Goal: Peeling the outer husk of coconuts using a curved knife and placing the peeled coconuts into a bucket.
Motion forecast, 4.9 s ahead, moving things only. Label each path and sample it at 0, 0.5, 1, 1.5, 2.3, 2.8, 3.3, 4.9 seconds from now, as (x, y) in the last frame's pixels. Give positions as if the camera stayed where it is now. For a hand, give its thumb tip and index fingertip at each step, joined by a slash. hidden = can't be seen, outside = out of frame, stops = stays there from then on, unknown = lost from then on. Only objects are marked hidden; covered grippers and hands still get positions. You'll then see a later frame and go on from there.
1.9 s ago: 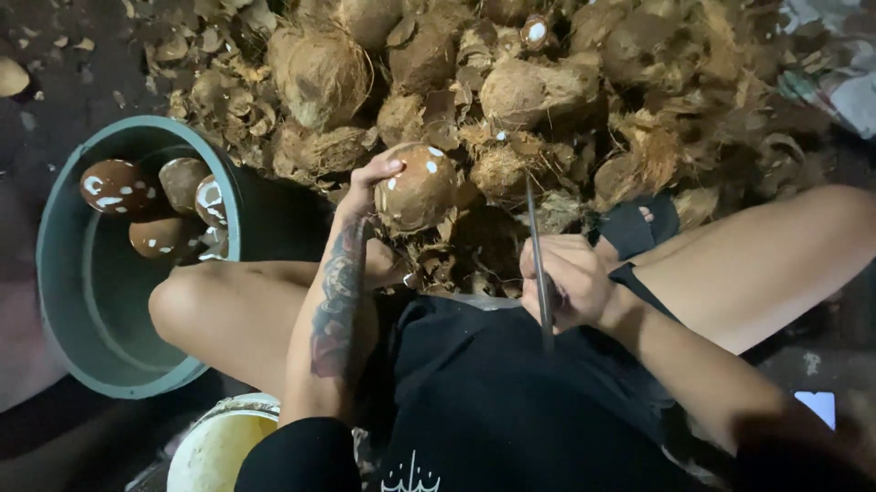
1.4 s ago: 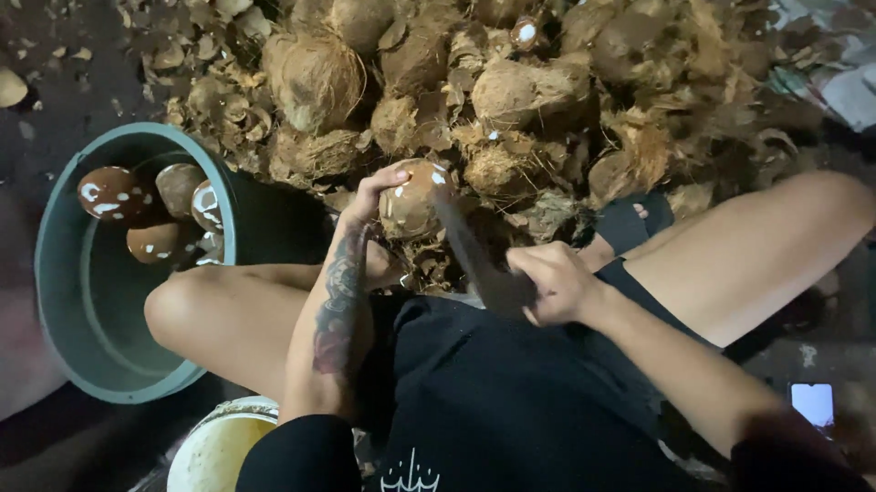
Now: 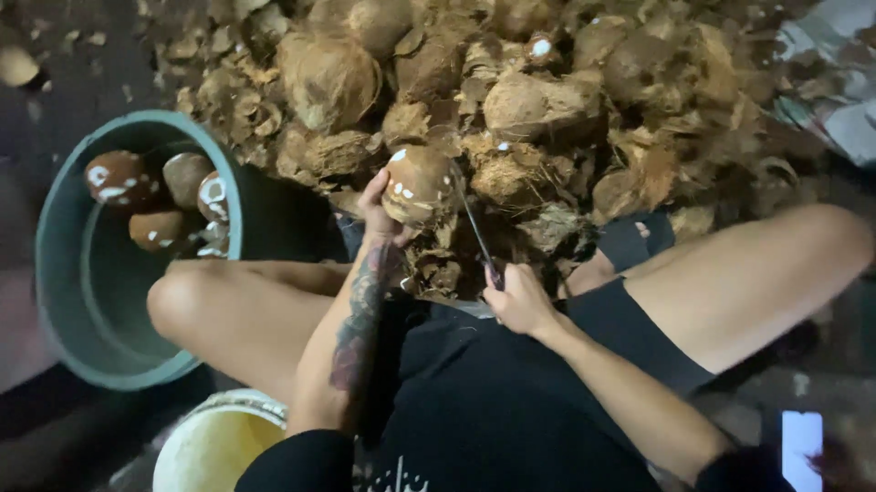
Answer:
curved knife: (478, 232) (475, 231) (663, 395) (628, 221) (481, 231) (465, 238) (491, 228) (632, 366)
right hand: (490, 292)/(501, 303) (496, 288)/(504, 302) (525, 317)/(528, 322) (515, 302)/(528, 316) (499, 292)/(510, 298) (484, 313)/(494, 312) (506, 296)/(513, 292) (517, 292)/(517, 293)

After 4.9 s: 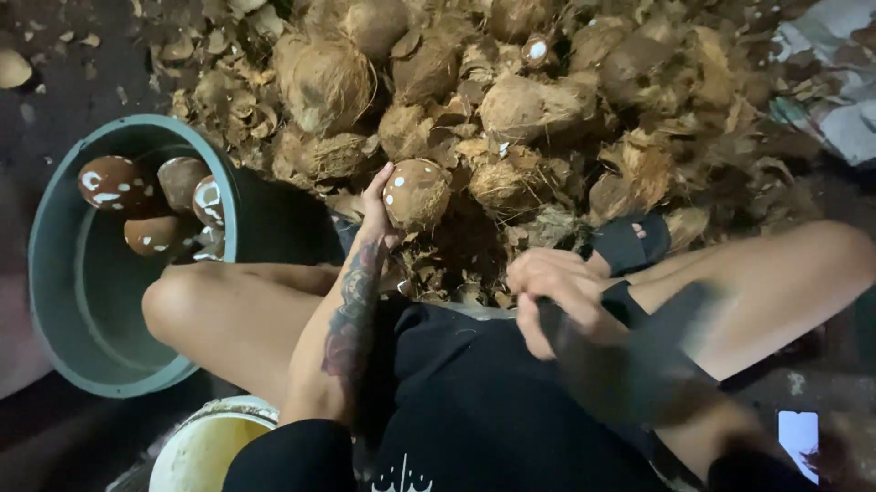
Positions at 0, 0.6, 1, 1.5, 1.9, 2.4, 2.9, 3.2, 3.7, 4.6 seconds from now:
brown coconut with white spots: (418, 194) (418, 185) (417, 191) (410, 178) (415, 192) (426, 177) (416, 181) (421, 196) (435, 192) (420, 194)
curved knife: (630, 362) (549, 180) (471, 233) (457, 231) (466, 235) (487, 232) (493, 239) (545, 199) (633, 178) (616, 375)
left hand: (389, 163)/(415, 168) (376, 160)/(407, 160) (383, 166)/(408, 163) (370, 159)/(397, 150) (384, 161)/(407, 158) (386, 164)/(410, 150) (409, 193)/(406, 138) (382, 158)/(409, 157) (394, 162)/(426, 161) (384, 165)/(409, 167)
right hand: (513, 289)/(513, 289) (485, 295)/(498, 295) (489, 298)/(502, 309) (452, 312)/(472, 341) (493, 288)/(502, 288) (489, 314)/(502, 325) (497, 290)/(509, 304) (514, 283)/(525, 296) (526, 288)/(547, 292) (505, 297)/(514, 306)

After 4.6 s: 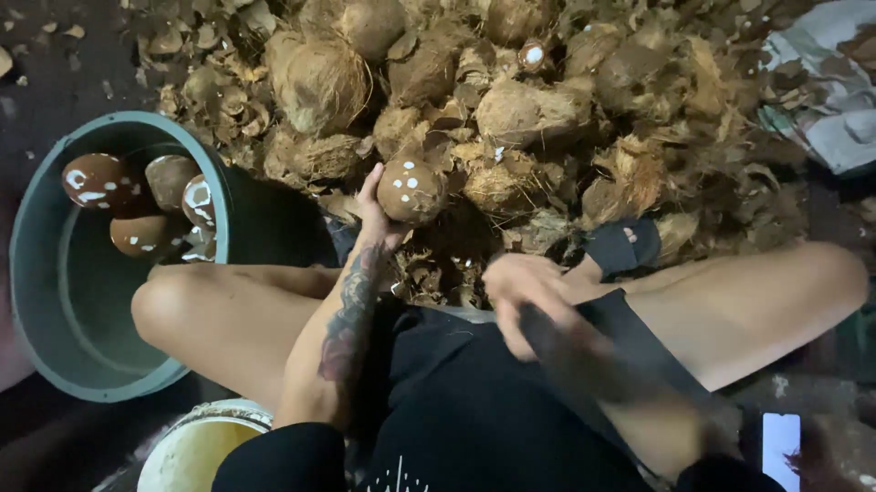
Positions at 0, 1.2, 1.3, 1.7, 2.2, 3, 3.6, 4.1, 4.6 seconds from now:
brown coconut with white spots: (411, 190) (417, 190) (424, 206) (416, 188) (412, 186) (411, 193) (407, 187) (409, 190) (415, 197)
curved knife: (602, 372) (460, 228) (464, 252) (568, 352) (551, 265) (468, 236) (648, 375) (577, 193) (516, 213)
left hand: (375, 160)/(400, 163) (395, 160)/(416, 168) (403, 158)/(423, 169) (385, 157)/(408, 163) (378, 157)/(405, 158) (374, 161)/(405, 161) (375, 161)/(405, 158) (373, 161)/(404, 162) (376, 155)/(417, 157)
right hand: (495, 294)/(503, 303) (479, 291)/(485, 278) (485, 301)/(497, 307) (495, 288)/(516, 302) (480, 319)/(489, 338) (476, 287)/(488, 294) (500, 320)/(510, 317) (499, 301)/(509, 311) (501, 293)/(510, 298)

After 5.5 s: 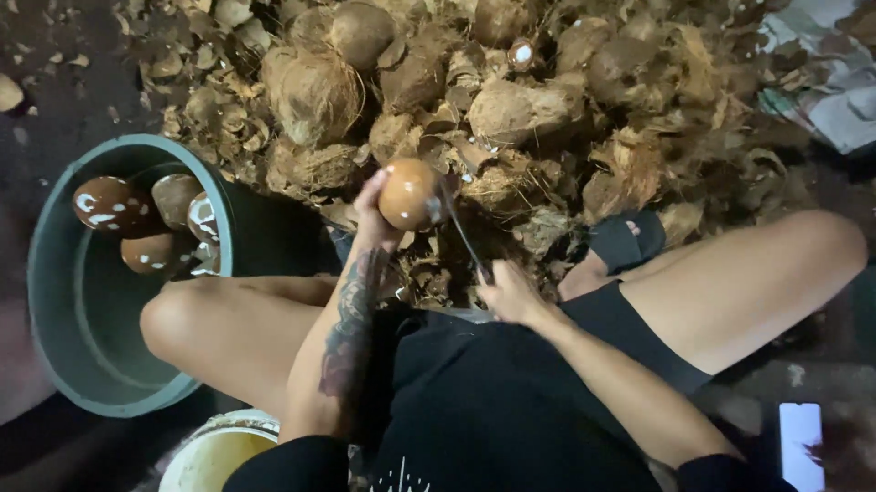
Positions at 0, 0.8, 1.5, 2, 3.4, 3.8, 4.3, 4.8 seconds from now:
curved knife: (463, 235) (469, 236) (558, 357) (607, 378) (485, 251) (633, 373) (644, 253) (518, 211)
left hand: (370, 169)/(394, 165) (364, 170)/(391, 165) (377, 164)/(404, 167) (382, 167)/(409, 172) (348, 166)/(379, 157) (361, 164)/(396, 167) (376, 169)/(400, 167) (365, 168)/(389, 162)
right hand: (479, 296)/(492, 299) (482, 300)/(492, 303) (491, 298)/(500, 310) (498, 308)/(501, 312) (482, 284)/(494, 306) (499, 308)/(503, 307) (505, 313)/(521, 326) (493, 275)/(514, 303)

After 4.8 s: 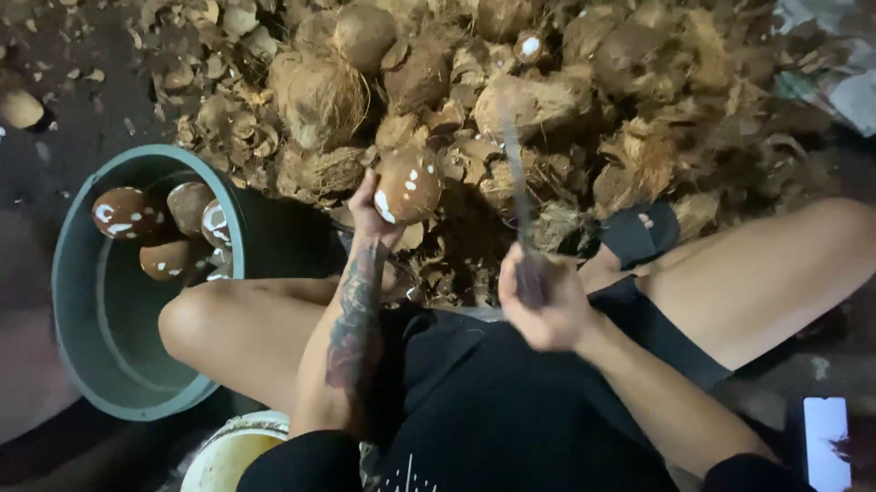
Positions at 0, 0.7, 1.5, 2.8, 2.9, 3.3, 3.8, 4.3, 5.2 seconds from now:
brown coconut with white spots: (408, 187) (403, 180) (396, 183) (406, 193) (403, 193) (420, 211) (433, 202) (428, 209) (416, 189)
curved knife: (520, 205) (501, 217) (421, 238) (490, 216) (477, 217) (482, 220) (471, 228) (488, 214) (470, 219)
left hand: (368, 168)/(392, 162) (361, 165)/(387, 156) (362, 156)/(402, 152) (357, 167)/(398, 150) (359, 169)/(403, 147) (397, 179)/(420, 165) (418, 174)/(433, 170) (394, 171)/(424, 170) (383, 168)/(406, 163)
right hand: (497, 269)/(518, 296) (473, 321)/(489, 320) (464, 297)/(479, 295) (496, 277)/(503, 276) (490, 283)/(493, 266) (503, 273)/(510, 270) (504, 281)/(498, 248) (494, 278)/(517, 273) (496, 279)/(500, 255)

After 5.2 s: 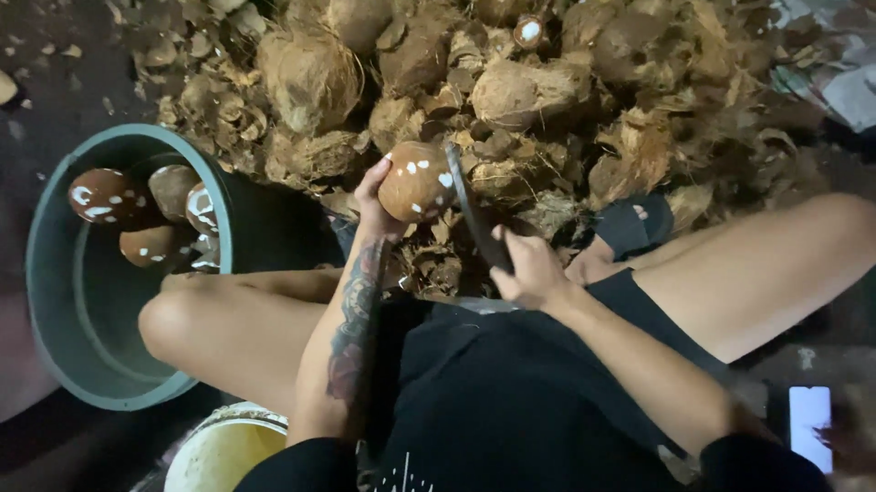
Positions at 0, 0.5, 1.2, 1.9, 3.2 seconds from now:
curved knife: (471, 215) (466, 245) (514, 196) (453, 267) (467, 223)
left hand: (382, 159)/(406, 154) (379, 156)/(405, 154) (337, 137)/(400, 122) (408, 147)/(422, 158) (395, 147)/(422, 157)
right hand: (495, 277)/(499, 252) (481, 277)/(488, 246) (503, 234)/(507, 252) (481, 282)/(489, 244) (498, 260)/(502, 231)

